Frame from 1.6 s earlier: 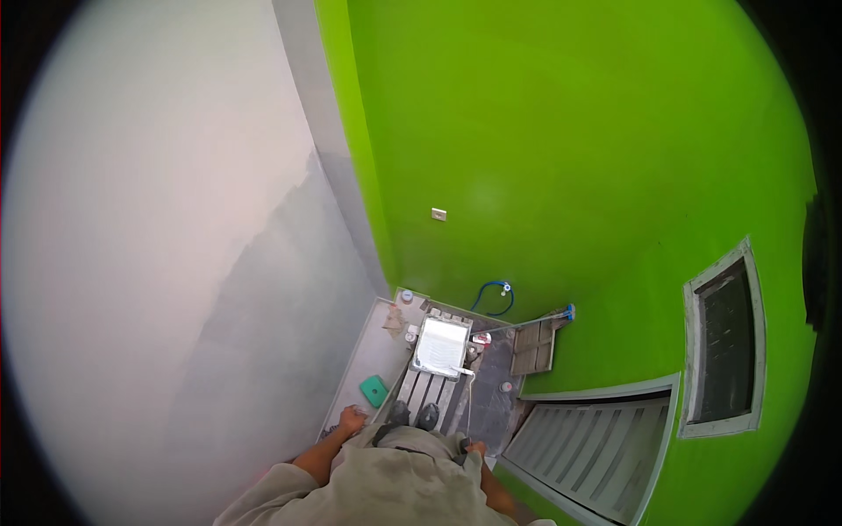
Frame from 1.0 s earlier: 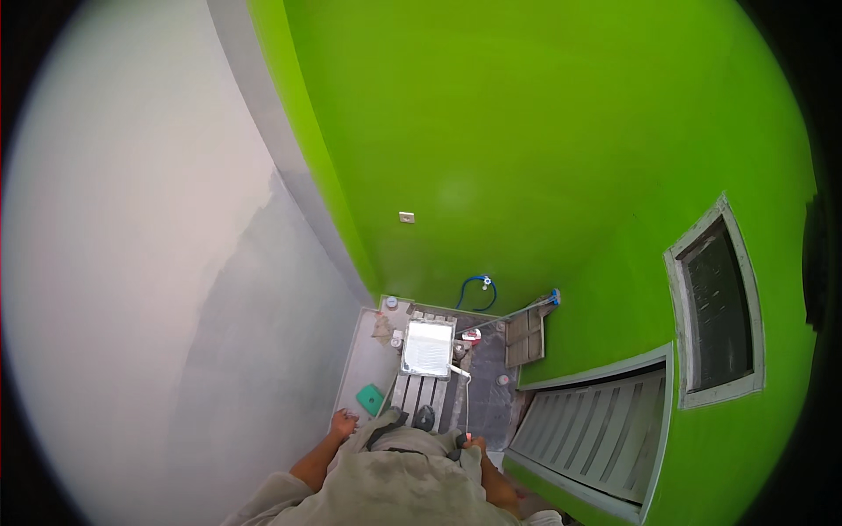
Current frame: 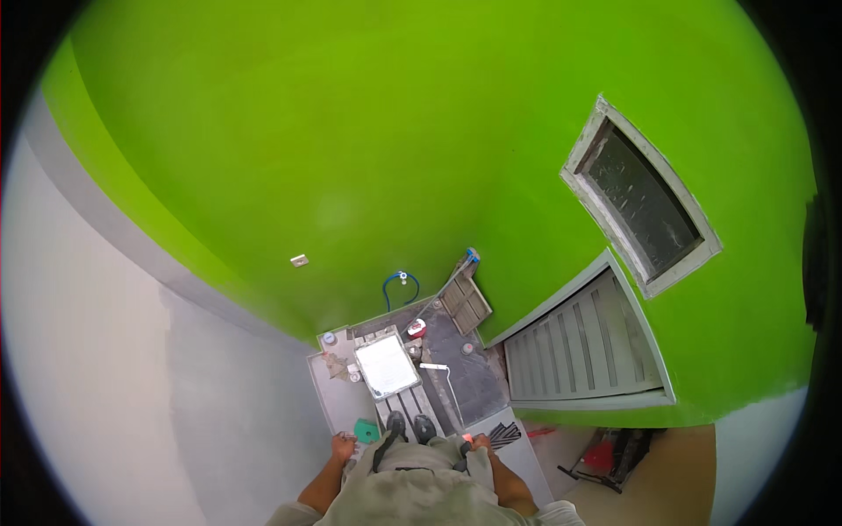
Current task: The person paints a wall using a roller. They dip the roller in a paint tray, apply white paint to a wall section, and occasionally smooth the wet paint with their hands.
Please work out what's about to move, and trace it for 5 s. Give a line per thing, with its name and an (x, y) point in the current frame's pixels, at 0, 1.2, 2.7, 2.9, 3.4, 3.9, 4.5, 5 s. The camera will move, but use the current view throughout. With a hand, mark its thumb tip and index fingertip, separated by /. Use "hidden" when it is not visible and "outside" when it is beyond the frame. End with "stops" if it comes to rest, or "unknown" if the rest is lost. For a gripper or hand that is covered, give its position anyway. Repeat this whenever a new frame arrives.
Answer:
long paint roller with orange handle: (455, 398) (478, 443) (492, 450) (493, 448) (492, 449) (488, 447) (488, 439) (486, 431)
left hand: (355, 433)/(353, 431) (380, 412)/(383, 406) (394, 422)/(394, 419) (395, 418)/(397, 416) (398, 418)/(397, 417) (405, 415)/(402, 417) (404, 416)/(399, 420) (396, 421)/(387, 424)
right hand: (455, 439)/(470, 439) (462, 471)/(463, 469) (468, 468)/(475, 472) (468, 467)/(475, 470) stops

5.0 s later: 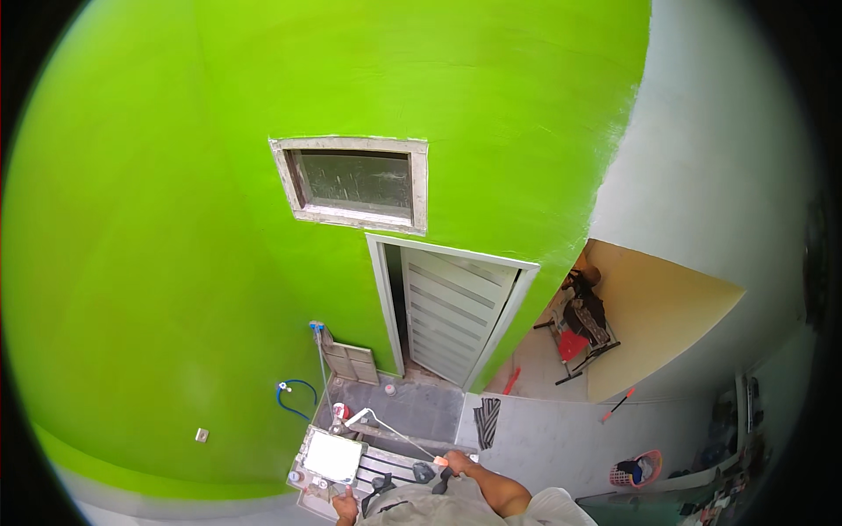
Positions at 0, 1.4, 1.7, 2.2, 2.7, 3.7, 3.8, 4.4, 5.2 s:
long paint roller with orange handle: (399, 435) (325, 405) (341, 454) (346, 448) (355, 450) (376, 453) stops
left hand: (350, 485)/(349, 493) (380, 452)/(381, 451) (388, 494)/(389, 496) (383, 500)/(377, 498) (374, 499)/(368, 496) (362, 465)/(357, 473) (363, 450)/(357, 457) (477, 142)/(480, 103) (477, 134)/(474, 74)
right hand: (439, 468)/(445, 465) (393, 449)/(392, 440) (396, 474)/(401, 468) (386, 467)/(389, 460) (393, 467)/(395, 459) (430, 473)/(434, 475) (437, 475)/(442, 477) (465, 497)/(467, 500) (548, 129)/(578, 113)

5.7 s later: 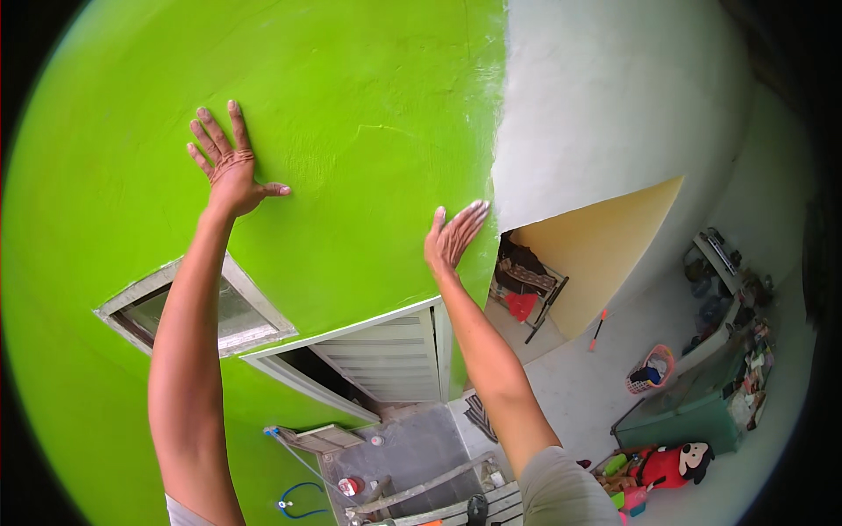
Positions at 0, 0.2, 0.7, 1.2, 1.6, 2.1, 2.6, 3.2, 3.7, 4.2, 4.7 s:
right hand: (438, 198)/(481, 190) (414, 151)/(464, 134) (402, 121)/(455, 105) (401, 92)/(452, 74) (450, 257)/(476, 263) (438, 239)/(466, 230) (385, 227)/(421, 203) (421, 244)/(428, 243) stops

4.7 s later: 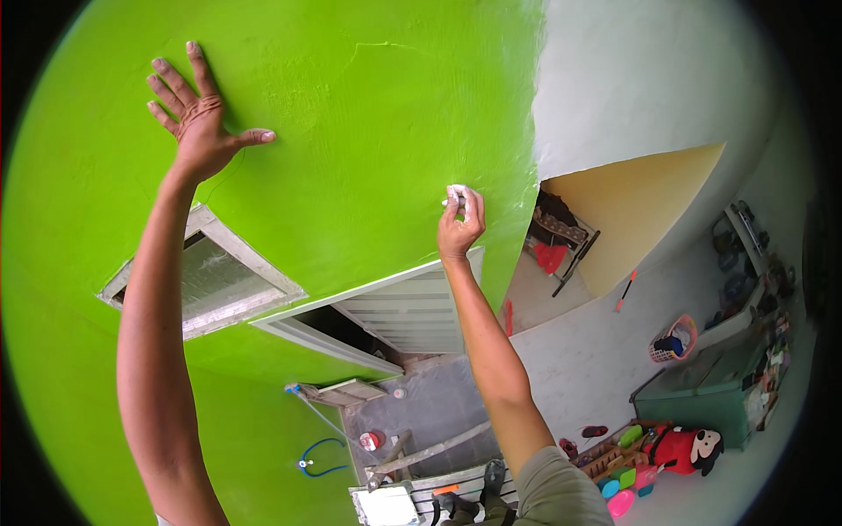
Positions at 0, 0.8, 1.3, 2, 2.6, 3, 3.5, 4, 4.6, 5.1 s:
left hand: (272, 126)/(193, 42) (270, 126)/(193, 42) (271, 125)/(187, 46) (270, 131)/(192, 45) (271, 137)/(194, 48) (275, 139)/(196, 50) (269, 141)/(193, 55) (417, 356)/(399, 320) (404, 482)/(442, 470) outside/(391, 511)
right hand: (451, 189)/(457, 182) (461, 174)/(492, 154) (499, 211)/(523, 218) (505, 55)/(554, 52) outside outside (522, 415)/(536, 402) (548, 444)/(559, 433) (455, 479)/(461, 455) (411, 488)/(415, 483)

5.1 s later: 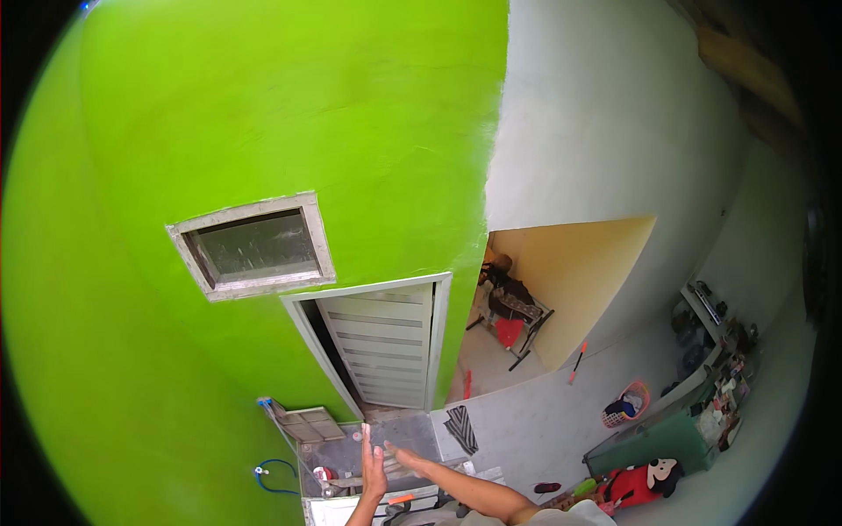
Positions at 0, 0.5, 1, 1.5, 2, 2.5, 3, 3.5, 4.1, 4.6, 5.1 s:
long paint roller with orange handle: (358, 504) (358, 504) (358, 504) (358, 504) (358, 504) (359, 505) (341, 511) (348, 509) (330, 511) (352, 513) (342, 512)
left hand: (368, 445)/(373, 426) (362, 463)/(379, 454) (365, 517)/(371, 518) outside outside outside outside outside outside stops
right hand: (383, 437)/(384, 447) (363, 459)/(367, 442) (429, 474)/(433, 468) (447, 477)/(448, 474) (417, 496)/(420, 493) (407, 501)/(399, 487) (390, 507)/(385, 500) (400, 502)/(401, 496) (371, 504)/(374, 501) (408, 498)/(411, 493) (390, 497)/(395, 493)

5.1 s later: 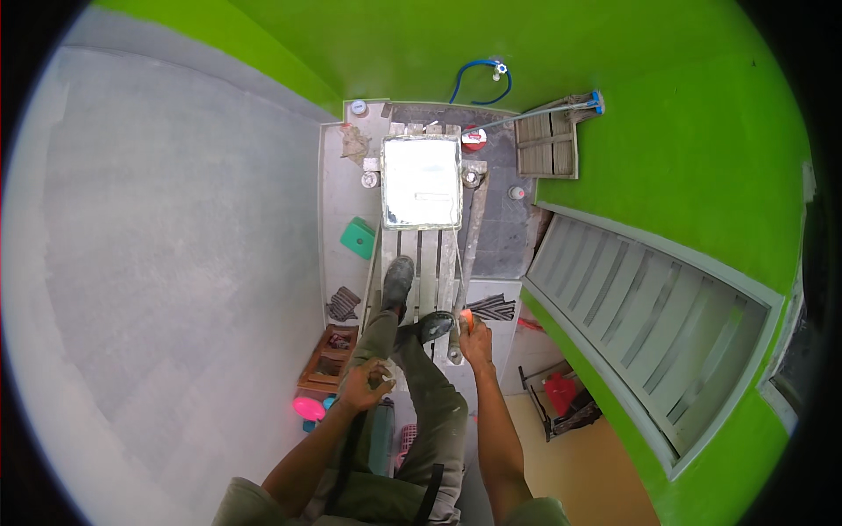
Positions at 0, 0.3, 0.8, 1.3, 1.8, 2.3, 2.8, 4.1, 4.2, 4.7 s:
long paint roller with orange handle: (458, 260) (460, 256) (437, 263) (430, 224) (434, 250) (451, 266) (456, 247) (679, 511) outside hidden
left hand: (390, 382)/(385, 366) (390, 381)/(386, 365) (390, 381)/(384, 366) (391, 382)/(386, 364) (393, 381)/(387, 364) (391, 381)/(386, 366) (393, 382)/(389, 366) (449, 298)/(442, 295) (461, 302)/(452, 300) (514, 361)/(515, 344)
right hand: (461, 316)/(465, 317) (467, 317)/(472, 318) (441, 319)/(444, 320) (428, 277)/(433, 281) (432, 309)/(439, 309) (462, 321)/(466, 325) (456, 304)/(462, 308) outside/(569, 525) outside unknown

